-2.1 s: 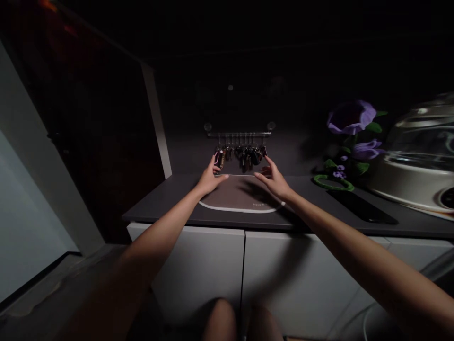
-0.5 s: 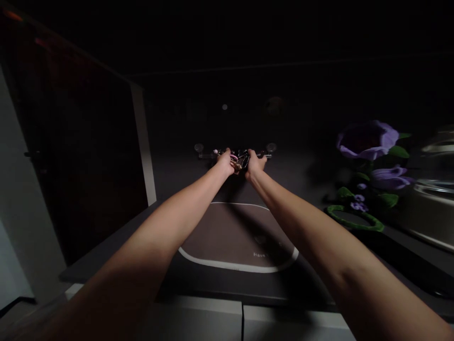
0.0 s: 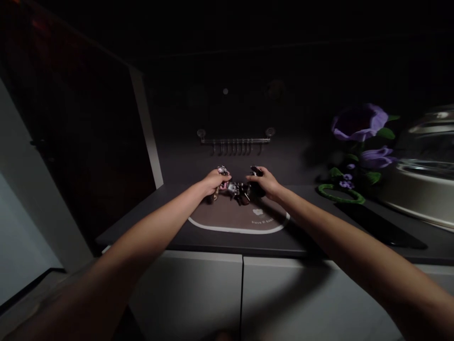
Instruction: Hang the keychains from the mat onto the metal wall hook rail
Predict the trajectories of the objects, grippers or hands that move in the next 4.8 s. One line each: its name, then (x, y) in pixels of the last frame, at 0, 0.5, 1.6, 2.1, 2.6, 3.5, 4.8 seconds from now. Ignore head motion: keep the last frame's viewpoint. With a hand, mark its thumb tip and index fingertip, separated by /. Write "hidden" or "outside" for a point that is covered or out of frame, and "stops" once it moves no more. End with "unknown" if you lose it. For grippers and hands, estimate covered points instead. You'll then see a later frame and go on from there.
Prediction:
pink loop keychain: (224, 185) hidden hidden hidden hidden hidden (214, 200)
brown leather strap keychain: (216, 194) (206, 206) stops
black and green fob key bunch: (246, 192) (259, 196) stops
left hand: (234, 178)/(231, 175) (221, 196)/(223, 183) (203, 175)/(202, 199) (219, 180)/(218, 185) (217, 198)/(221, 197) (217, 194)/(218, 194) (218, 184)/(216, 184)
right hand: (247, 176)/(253, 169) (253, 190)/(255, 189) (248, 177)/(247, 201) (227, 181)/(228, 180) (226, 196)/(224, 197) (225, 194)/(224, 195) (222, 186)/(222, 187)

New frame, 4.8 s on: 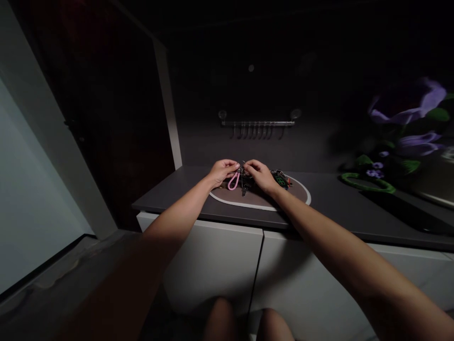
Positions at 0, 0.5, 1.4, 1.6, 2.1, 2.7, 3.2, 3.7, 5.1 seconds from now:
pink loop keychain: (236, 180) (232, 172) (230, 143) (230, 143) (229, 147) stops
brown leather strap keychain: hidden (225, 186) (225, 186) (225, 186) (225, 186) (225, 186) hidden hidden (234, 179)
left hand: (240, 165)/(237, 165) (236, 158)/(234, 158) (217, 159)/(219, 161) (217, 160)/(219, 161) (218, 160)/(220, 162) (226, 163)/(228, 162) (243, 176)/(245, 176) (243, 183)/(243, 182) (237, 166)/(237, 166)
right hand: (244, 166)/(244, 168) (241, 158)/(240, 160) (238, 131)/(237, 133) (238, 132)/(236, 134) (237, 136)/(236, 137) (239, 147)/(239, 145) (252, 173)/(249, 173) (252, 177)/(249, 178) (249, 173)/(246, 173)

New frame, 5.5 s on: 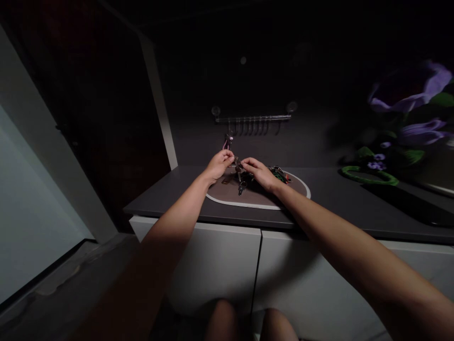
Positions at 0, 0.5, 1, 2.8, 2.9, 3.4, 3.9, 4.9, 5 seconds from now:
brown leather strap keychain: (238, 172) (239, 173) (244, 170) (236, 144) (236, 145) stops
left hand: (236, 158)/(233, 158) (236, 157)/(234, 157) (236, 162)/(237, 161) (223, 156)/(225, 159) (223, 156)/(225, 159) (223, 157)/(224, 160) (225, 159)/(227, 163) (241, 185)/(243, 184) (242, 186)/(242, 186)
right hand: (242, 164)/(240, 165) (243, 164)/(242, 165) (248, 158)/(248, 160) (236, 126)/(235, 129) (237, 127)/(237, 129) (239, 131)/(238, 134) (239, 135)/(239, 135) (247, 175)/(245, 176) (246, 176)/(244, 177)

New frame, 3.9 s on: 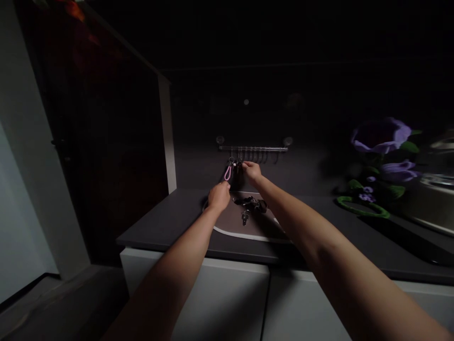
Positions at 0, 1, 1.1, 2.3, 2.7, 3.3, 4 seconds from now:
small ring of silver keys: (245, 217) (244, 216) (243, 217) (244, 205) (245, 203) (246, 199) (244, 166)
left hand: (228, 186)/(229, 189) (244, 214)/(245, 212) (245, 214)/(245, 214) (242, 197)/(241, 197) (243, 197)/(242, 195) (245, 192)/(242, 193) (233, 194)/(234, 197)
right hand: (240, 162)/(239, 163) (249, 202)/(246, 204) (248, 203)/(246, 204) (245, 198)/(247, 199) (246, 197)/(247, 199) (248, 192)/(248, 194) (246, 158)/(246, 159)

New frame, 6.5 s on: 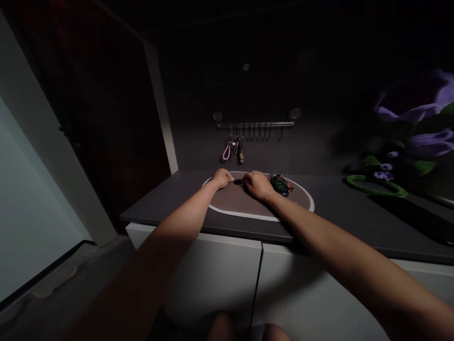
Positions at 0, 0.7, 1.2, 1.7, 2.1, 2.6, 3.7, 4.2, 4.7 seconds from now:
black-headed key on a ring: (238, 181) (238, 178) (240, 177) (243, 172) (248, 157) (247, 144) stops
left hand: (234, 180)/(233, 181) (236, 171)/(236, 171) (241, 170)/(239, 170) (247, 167)/(243, 168) (237, 163)/(237, 166) (235, 167)/(235, 171) (236, 169)/(235, 173) (238, 171)/(238, 173) (244, 177)/(246, 176)
right hand: (247, 180)/(243, 180) (246, 177)/(243, 176) (244, 173)/(241, 171) (248, 168)/(247, 170) (253, 153)/(253, 156) (252, 133)/(250, 136) (250, 138)/(247, 140) (249, 143)/(249, 145) (256, 163)/(254, 161)

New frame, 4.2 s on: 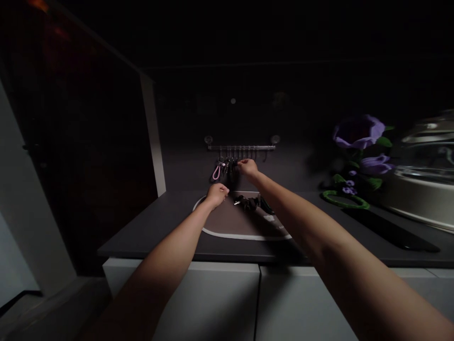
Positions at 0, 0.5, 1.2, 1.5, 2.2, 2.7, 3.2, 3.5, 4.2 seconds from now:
black and silver key set: (239, 201) (239, 201) (238, 200) (236, 200) (238, 194) (238, 196) (241, 193) (243, 190) (243, 164)
left hand: (228, 191)/(228, 193) (234, 197)/(236, 195) (236, 201)/(237, 195) (234, 200)/(234, 193) (236, 190)/(236, 185) (237, 189)/(236, 184) (239, 191)/(237, 186) (239, 192)/(238, 189) (235, 195)/(236, 195)
right hand: (237, 163)/(237, 165) (245, 182)/(243, 180) (247, 197)/(244, 198) (246, 197)/(243, 198) (241, 193)/(238, 191) (241, 191)/(239, 191) (243, 188)/(242, 188) (245, 185)/(245, 186) (244, 159)/(245, 159)

